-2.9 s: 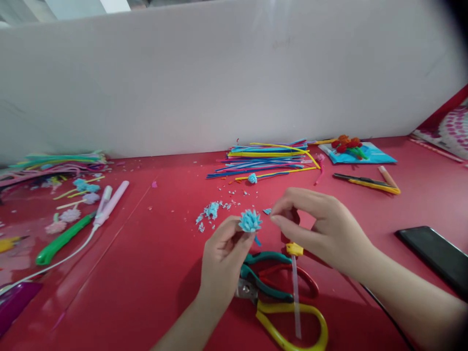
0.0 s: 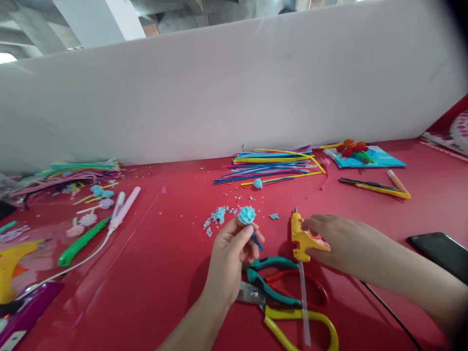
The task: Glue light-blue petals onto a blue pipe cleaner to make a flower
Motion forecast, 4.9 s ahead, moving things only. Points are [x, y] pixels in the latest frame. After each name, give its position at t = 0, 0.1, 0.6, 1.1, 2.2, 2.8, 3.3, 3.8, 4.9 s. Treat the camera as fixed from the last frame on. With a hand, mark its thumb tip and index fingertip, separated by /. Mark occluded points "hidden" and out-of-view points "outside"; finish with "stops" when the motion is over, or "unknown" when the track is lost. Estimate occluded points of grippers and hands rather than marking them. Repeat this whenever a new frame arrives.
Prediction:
yellow hot glue gun: [302, 240] [303, 241] [304, 229] [308, 270] [309, 271] [309, 272] [309, 272] [306, 270] [272, 270]
left hand: [252, 228]/[255, 231] [254, 228]/[256, 232] [257, 229]/[255, 238] [259, 231]/[254, 236] [262, 235]/[257, 238] [261, 235]/[257, 240] [262, 235]/[257, 240] [259, 233]/[256, 237] [253, 226]/[251, 232]
right hand: [312, 245]/[304, 236] [326, 254]/[309, 237] [320, 243]/[308, 233] [299, 273]/[301, 272] [296, 273]/[313, 280] [296, 273]/[314, 281] [299, 271]/[316, 283] [299, 271]/[314, 282] [274, 219]/[274, 213]

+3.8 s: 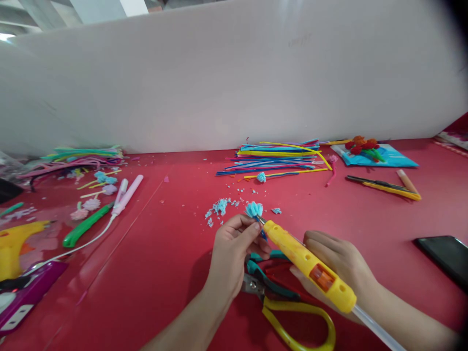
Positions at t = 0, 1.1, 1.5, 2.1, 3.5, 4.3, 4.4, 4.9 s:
light-blue flower on blue pipe cleaner stem: [254, 212] [247, 208] [248, 207] [257, 212] [261, 217] [254, 228] [254, 228] [250, 212]
yellow hot glue gun: [309, 264] [275, 261] stops
small light-blue petal: [276, 211] [276, 210] [275, 212] [271, 218] [267, 218] hidden hidden hidden
left hand: [262, 225]/[258, 229] [255, 218]/[253, 223] [255, 218]/[253, 224] [264, 224]/[260, 232] [268, 231]/[262, 238] [249, 233]/[260, 227] [249, 233]/[261, 229] [253, 226]/[253, 228]
right hand: [300, 265]/[315, 276] [276, 213]/[276, 207] [282, 209]/[280, 208] [276, 217]/[273, 218] [275, 223]/[272, 229] [261, 245]/[267, 245] [259, 248]/[265, 245] [270, 226]/[280, 232]

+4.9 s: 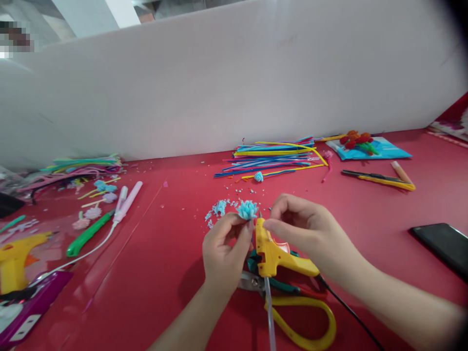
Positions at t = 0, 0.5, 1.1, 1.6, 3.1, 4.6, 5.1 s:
light-blue flower on blue pipe cleaner stem: [247, 212] [257, 214] [256, 214] [246, 205] [251, 209] [250, 209] [230, 200]
yellow hot glue gun: [273, 253] [273, 253] [273, 253] [271, 253] [303, 249] [299, 248] [280, 246]
left hand: [250, 225]/[250, 227] [261, 226]/[257, 237] [262, 227]/[258, 237] [252, 217]/[251, 224] [257, 223]/[256, 232] [256, 222]/[255, 228] [239, 212]/[239, 215]
right hand: [266, 223]/[275, 229] [271, 217]/[266, 219] [271, 215]/[265, 217] [296, 267]/[287, 255] [290, 255]/[305, 264] [289, 252]/[303, 260] [293, 258]/[287, 251]

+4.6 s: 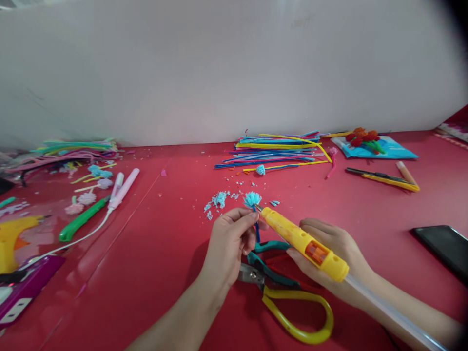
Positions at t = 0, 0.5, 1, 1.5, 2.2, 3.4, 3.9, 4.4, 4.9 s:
light-blue flower on blue pipe cleaner stem: [252, 201] [232, 191] [244, 197] [248, 199] [259, 208] [261, 209] [261, 209] [260, 210] [257, 204]
yellow hot glue gun: [303, 243] [281, 240] [275, 249] stops
small light-blue petal: [274, 204] [274, 204] [273, 203] [270, 205] [263, 210] hidden hidden hidden hidden
left hand: [257, 215]/[257, 221] [241, 204]/[240, 207] [250, 208]/[250, 214] [255, 212]/[255, 219] [265, 222]/[263, 231] [264, 225]/[264, 234] [264, 225]/[263, 233] [265, 224]/[262, 232] [261, 217]/[262, 221]
right hand: [291, 246]/[305, 255] [293, 252]/[287, 245] [279, 206]/[278, 207] [279, 200]/[277, 202] [271, 209]/[267, 212] [275, 212]/[265, 208] [273, 210]/[271, 215] [274, 211]/[271, 216] [284, 193]/[275, 191]

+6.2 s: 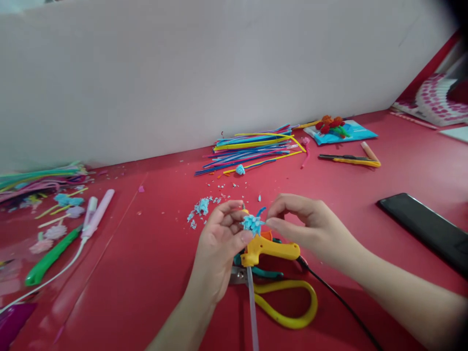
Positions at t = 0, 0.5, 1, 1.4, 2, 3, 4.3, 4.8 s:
light-blue flower on blue pipe cleaner stem: [252, 224] [255, 224] [253, 222] [252, 225] [265, 199] [272, 191] [250, 242] [252, 242]
left hand: [253, 231]/[240, 206] [256, 230]/[240, 204] [254, 228]/[240, 205] [248, 229]/[247, 206] [234, 216]/[231, 225] [224, 219]/[219, 215] [246, 257]/[244, 242] [250, 255]/[250, 236]
right hand: [270, 221]/[271, 227] [267, 223]/[267, 227] [264, 223]/[266, 226] [269, 218]/[262, 213] [274, 203]/[274, 207] [280, 199]/[279, 202] [270, 248]/[263, 243] [273, 246]/[268, 242]

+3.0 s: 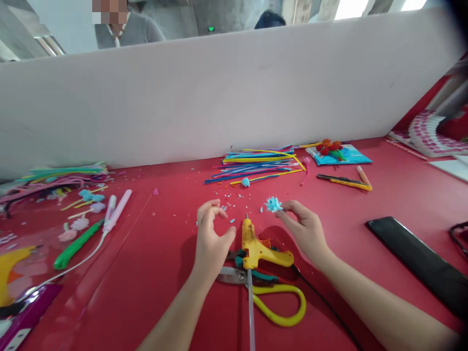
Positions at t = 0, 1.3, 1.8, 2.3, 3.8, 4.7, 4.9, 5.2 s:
light-blue flower on blue pipe cleaner stem: [273, 205] [253, 245] [255, 245] [258, 249] [256, 239] stops
left hand: [232, 225]/[228, 221] [249, 258]/[249, 244] [252, 256]/[253, 240] [251, 261]/[253, 241] [254, 245]/[252, 232] [256, 246]/[252, 236] stops
right hand: [280, 212]/[278, 214] [269, 252]/[264, 247] [271, 250]/[267, 246] [279, 240]/[265, 231] [266, 240]/[265, 239] [266, 238]/[266, 244] stops

